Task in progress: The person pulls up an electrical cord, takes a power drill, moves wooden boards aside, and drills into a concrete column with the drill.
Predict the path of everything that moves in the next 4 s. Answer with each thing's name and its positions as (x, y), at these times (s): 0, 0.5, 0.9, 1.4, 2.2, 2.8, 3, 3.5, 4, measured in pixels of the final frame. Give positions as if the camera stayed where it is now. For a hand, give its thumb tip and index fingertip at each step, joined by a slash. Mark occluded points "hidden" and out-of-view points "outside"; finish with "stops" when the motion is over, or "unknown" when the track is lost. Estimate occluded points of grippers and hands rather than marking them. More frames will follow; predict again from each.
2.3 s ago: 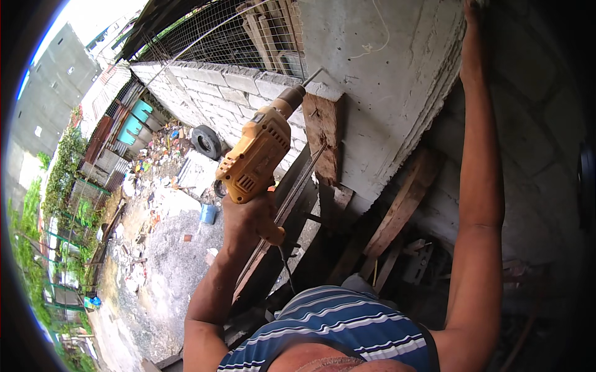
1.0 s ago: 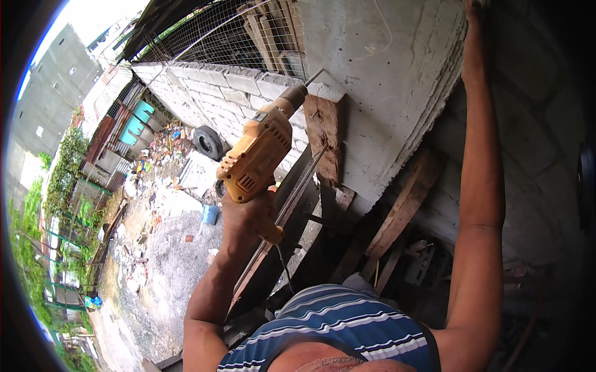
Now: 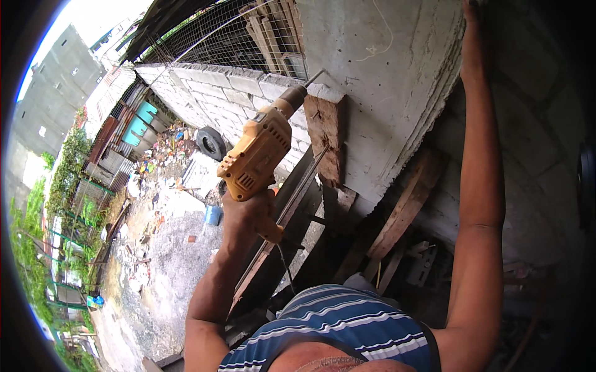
yellow corded power drill: (258, 151) (257, 148) (243, 165) (247, 170) (259, 149) stops
left hand: (268, 192)/(267, 181) (265, 192)/(266, 184) (254, 211)/(255, 194) (259, 219)/(260, 199) (274, 188)/(273, 185) (274, 194)/(271, 184) stops

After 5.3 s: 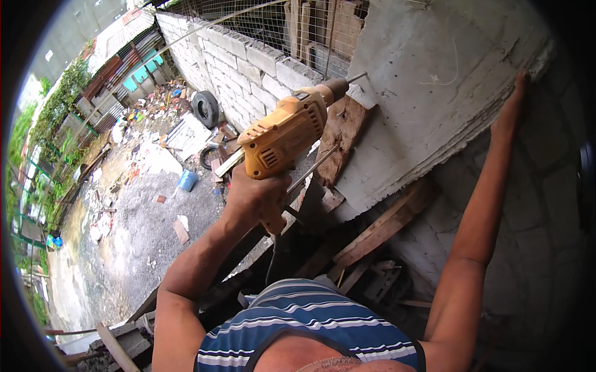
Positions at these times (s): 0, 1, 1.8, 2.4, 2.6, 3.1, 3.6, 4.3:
yellow corded power drill: (283, 133) (269, 142) (289, 162) (284, 160) (285, 157) (286, 152) (302, 158) (324, 170)
left hand: (287, 177)/(284, 171) (273, 194)/(273, 178) (294, 215)/(294, 191) (291, 213)/(290, 187) (288, 209)/(288, 184) (291, 204)/(289, 185) (304, 209)/(299, 192) (322, 218)/(312, 192)

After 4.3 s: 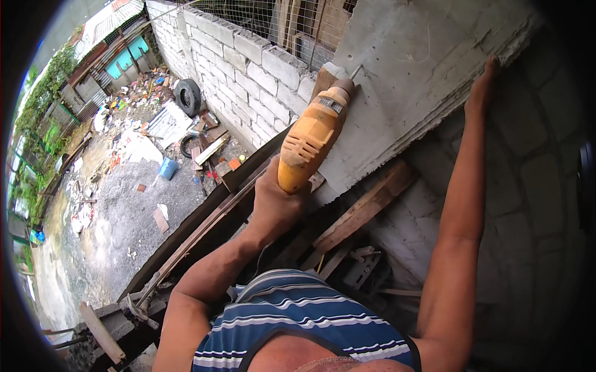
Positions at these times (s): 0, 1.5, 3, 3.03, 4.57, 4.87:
yellow corded power drill: (311, 136) (298, 133) (294, 132) (293, 132) (286, 128) (285, 127)
left hand: (308, 180)/(299, 156) (294, 173)/(285, 151) (293, 173)/(285, 160) (293, 173)/(285, 160) (284, 169)/(282, 158) (282, 168)/(278, 161)

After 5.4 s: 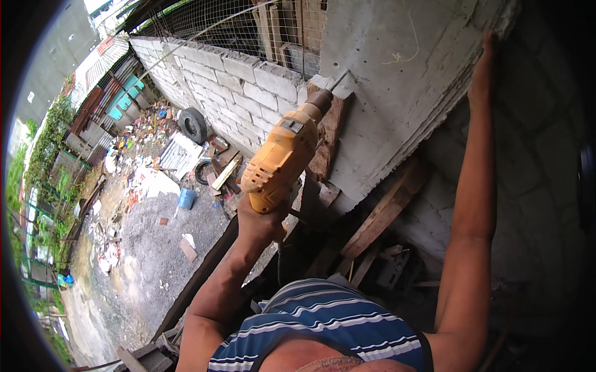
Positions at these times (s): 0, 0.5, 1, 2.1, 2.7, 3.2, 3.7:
yellow corded power drill: (281, 156) (280, 155) (270, 151) (273, 143) stops
left hand: (287, 198)/(280, 192) (287, 197)/(280, 187) (273, 191)/(268, 179) (270, 187)/(261, 172) stops

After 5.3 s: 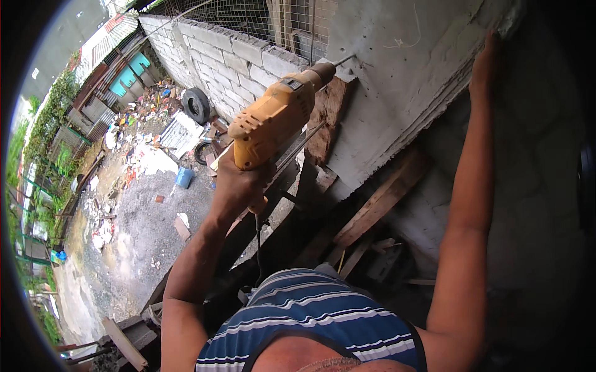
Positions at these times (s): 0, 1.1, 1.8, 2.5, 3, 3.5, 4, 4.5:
yellow corded power drill: (271, 119) (284, 131) (272, 104) (271, 89) (267, 79) (274, 60) (267, 62) (260, 65)
left hand: (272, 162)/(267, 150) (292, 181)/(285, 163) (270, 150)/(268, 134) (261, 138)/(261, 121) (253, 128)/(251, 112) (247, 110)/(244, 96) (243, 111)/(244, 95) (241, 115)/(243, 99)

